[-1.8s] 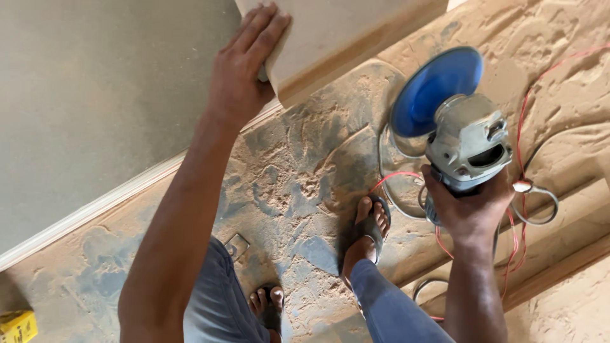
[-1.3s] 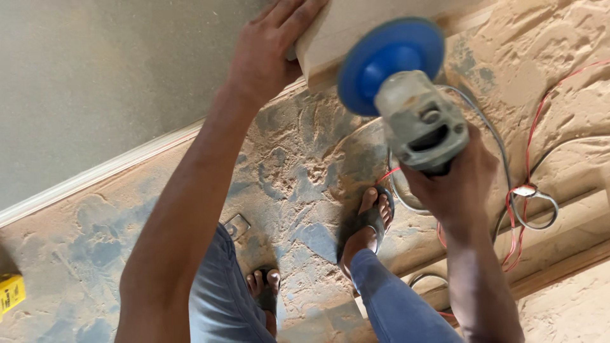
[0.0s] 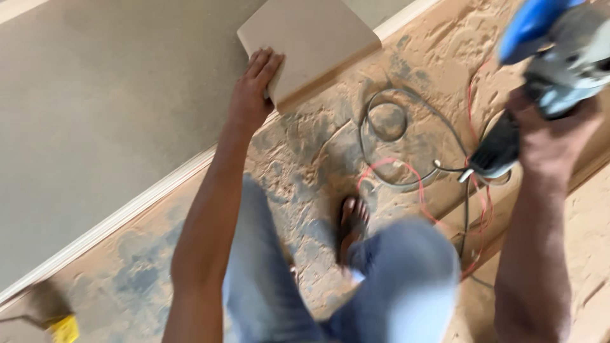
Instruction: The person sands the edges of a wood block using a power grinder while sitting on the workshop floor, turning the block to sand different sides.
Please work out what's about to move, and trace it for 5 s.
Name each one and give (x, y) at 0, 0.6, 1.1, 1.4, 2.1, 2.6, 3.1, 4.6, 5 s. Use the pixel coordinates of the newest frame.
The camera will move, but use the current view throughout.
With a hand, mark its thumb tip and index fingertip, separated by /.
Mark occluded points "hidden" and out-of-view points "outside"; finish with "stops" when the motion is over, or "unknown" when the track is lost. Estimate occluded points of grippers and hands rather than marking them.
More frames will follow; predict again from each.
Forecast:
tan wood block: (310, 44) (301, 40) (337, 38) (330, 42) (317, 48) (339, 42) (339, 44) (336, 50) (338, 60)
angle grinder with blue disc: (548, 86) (512, 125) (476, 89) (453, 95) (381, 100) (366, 106) (485, 71) (481, 75) (467, 98)
left hand: (272, 97)/(278, 56) (277, 90)/(275, 50) (294, 87)/(295, 45) (297, 81)/(293, 45) (297, 83)/(295, 45) (297, 80)/(296, 44) (305, 81)/(301, 46) (305, 83)/(300, 49) (295, 89)/(302, 55)
right hand: (513, 103)/(536, 89) (496, 132)/(508, 113) (447, 109)/(471, 79) (430, 123)/(455, 87) (377, 125)/(397, 88) (370, 127)/(386, 90) (457, 96)/(485, 69) (456, 95)/(474, 75) (469, 96)/(451, 101)

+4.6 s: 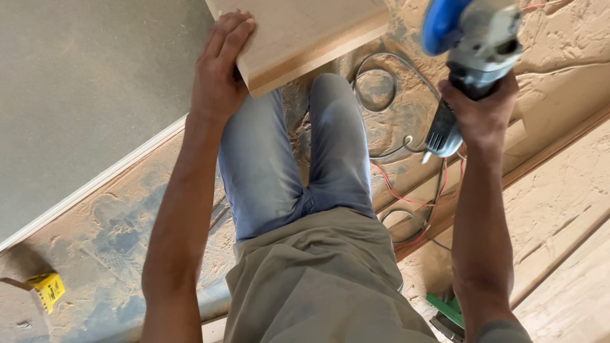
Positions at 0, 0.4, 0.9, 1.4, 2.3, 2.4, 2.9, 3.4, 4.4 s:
tan wood block: (300, 25) (305, 35) (293, 41) (296, 41) (295, 45) (294, 41) (300, 40) (295, 39) (298, 44)
angle grinder with blue disc: (475, 65) (450, 98) (368, 109) (342, 111) (361, 108) (342, 114) (412, 92) (414, 91) (436, 78)
left hand: (265, 63)/(253, 23) (255, 68)/(258, 29) (259, 71)/(259, 36) (259, 74)/(257, 36) (259, 69)/(257, 33) (259, 69)/(256, 33) (260, 70)/(259, 34) (255, 72)/(255, 38) (254, 72)/(255, 37)
right hand: (442, 87)/(467, 62) (449, 100)/(433, 96) (353, 144)/(379, 109) (345, 150)/(366, 117) (353, 143)/(379, 108) (340, 146)/(364, 108) (396, 120)/(423, 90) (391, 128)/(419, 89) (410, 103)/(439, 77)

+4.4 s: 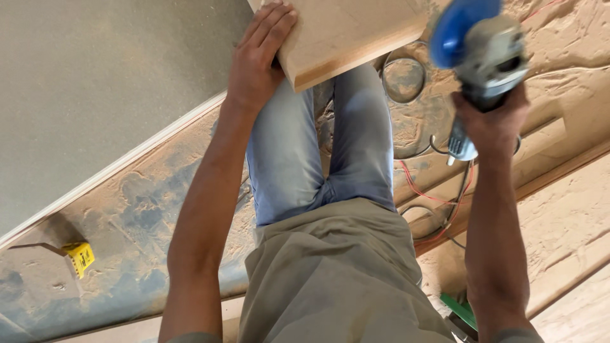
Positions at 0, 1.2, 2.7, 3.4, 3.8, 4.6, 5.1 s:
tan wood block: (338, 23) (333, 24) (327, 19) (330, 20) (327, 21) (327, 14) (330, 24)
angle grinder with blue disc: (486, 69) (372, 102) (360, 105) (480, 77) (360, 108) (490, 94) (436, 96)
right hand: (453, 95)/(490, 68) (367, 141)/(391, 107) (361, 143)/(381, 96) (449, 103)/(486, 72) (363, 136)/(380, 102) (495, 96)/(482, 91) (420, 129)/(433, 102)

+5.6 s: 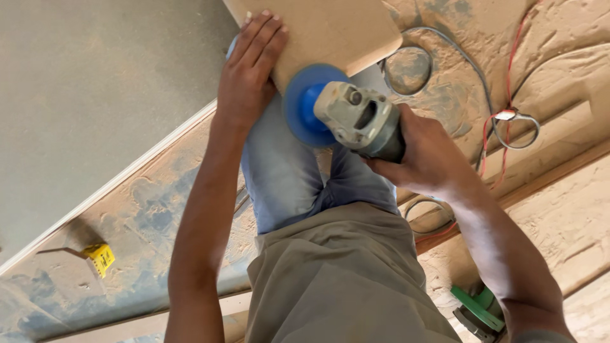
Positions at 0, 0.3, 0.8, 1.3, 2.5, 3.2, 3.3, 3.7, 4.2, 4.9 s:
tan wood block: (319, 29) (315, 28) (316, 31) (315, 28) (316, 23) (314, 19) (312, 18) (301, 19) (304, 25) (325, 43)
angle grinder with blue disc: (357, 120) (430, 93) (456, 88) (356, 112) (347, 124) (502, 63) (474, 76) (336, 128) (509, 57) (510, 107)
left hand: (278, 66)/(286, 30) (273, 67)/(288, 32) (268, 68)/(284, 33) (272, 68)/(283, 31) (272, 58)/(267, 26) (274, 60)/(266, 26) (270, 59)/(262, 26) (261, 61)/(251, 29) (264, 66)/(258, 31) (278, 74)/(282, 47)
right hand: (369, 162)/(386, 120) (424, 132)/(444, 91) (437, 119)/(452, 94) (365, 156)/(376, 112) (358, 162)/(372, 117) (467, 97)/(506, 62) (445, 109)/(476, 76) (351, 143)/(363, 112) (470, 89)/(518, 57) (475, 121)/(509, 99)

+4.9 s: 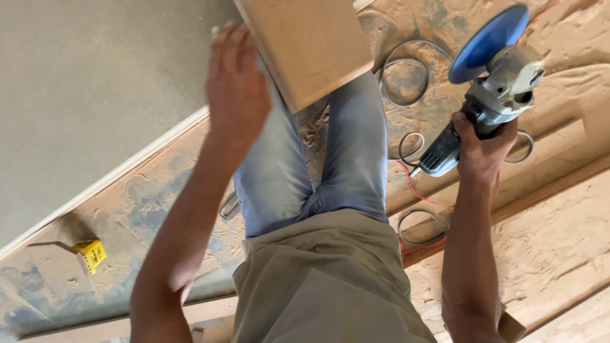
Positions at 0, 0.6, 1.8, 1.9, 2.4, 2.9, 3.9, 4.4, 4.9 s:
tan wood block: (305, 38) (309, 1) (313, 17) (314, 25) (312, 29) (312, 24) (314, 6) (304, 3) (301, 2)
angle grinder with blue disc: (488, 100) (476, 104) (450, 94) (439, 92) (362, 93) (423, 70) (345, 96) (466, 49) (371, 78)
left hand: (262, 68)/(265, 42) (297, 41)/(310, 4) (277, 57)/(274, 9) (274, 59)/(268, 9) (277, 61)/(264, 14) (276, 61)/(265, 6) (274, 52)/outside stops
right hand: (455, 115)/(487, 93) (453, 116)/(470, 99) (444, 94)/(441, 90) (429, 97)/(430, 91) (364, 125)/(380, 92) (410, 98)/(438, 72) (355, 125)/(370, 95) (435, 83)/(474, 50) (374, 110)/(392, 83)

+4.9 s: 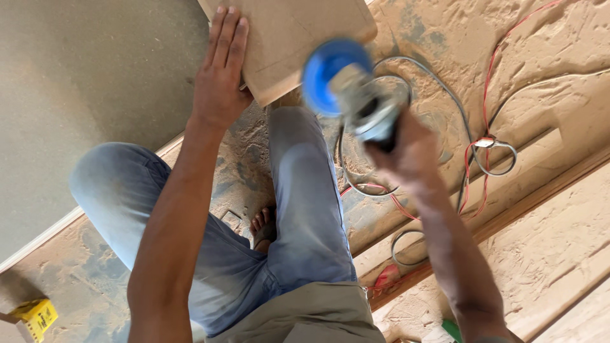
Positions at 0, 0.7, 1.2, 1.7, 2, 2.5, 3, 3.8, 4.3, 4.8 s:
tan wood block: (291, 30) (305, 21) (337, 14) (314, 20) (318, 5) (318, 2) (311, 19) (324, 28) (316, 51) (312, 56)
angle grinder with blue disc: (364, 105) (452, 100) (488, 120) (404, 102) (357, 106) (497, 47) (404, 87) (492, 59) (453, 115) (451, 121)
left hand: (263, 81)/(245, 21) (266, 73)/(253, 14) (289, 56)/(281, 4) (286, 54)/(272, 1) (280, 54)/(269, 4) (279, 57)/(272, 6) (281, 65)/(275, 15) (276, 69)/(278, 24) (280, 86)/(277, 34) (290, 101)/(281, 39)
right hand: (369, 137)/(386, 110) (464, 106)/(441, 97) (507, 130)/(473, 114) (391, 143)/(424, 107) (356, 147)/(384, 98) (462, 80)/(491, 50) (392, 125)/(421, 84) (465, 88)/(492, 54) (437, 126)/(454, 107) (435, 132)/(447, 119)

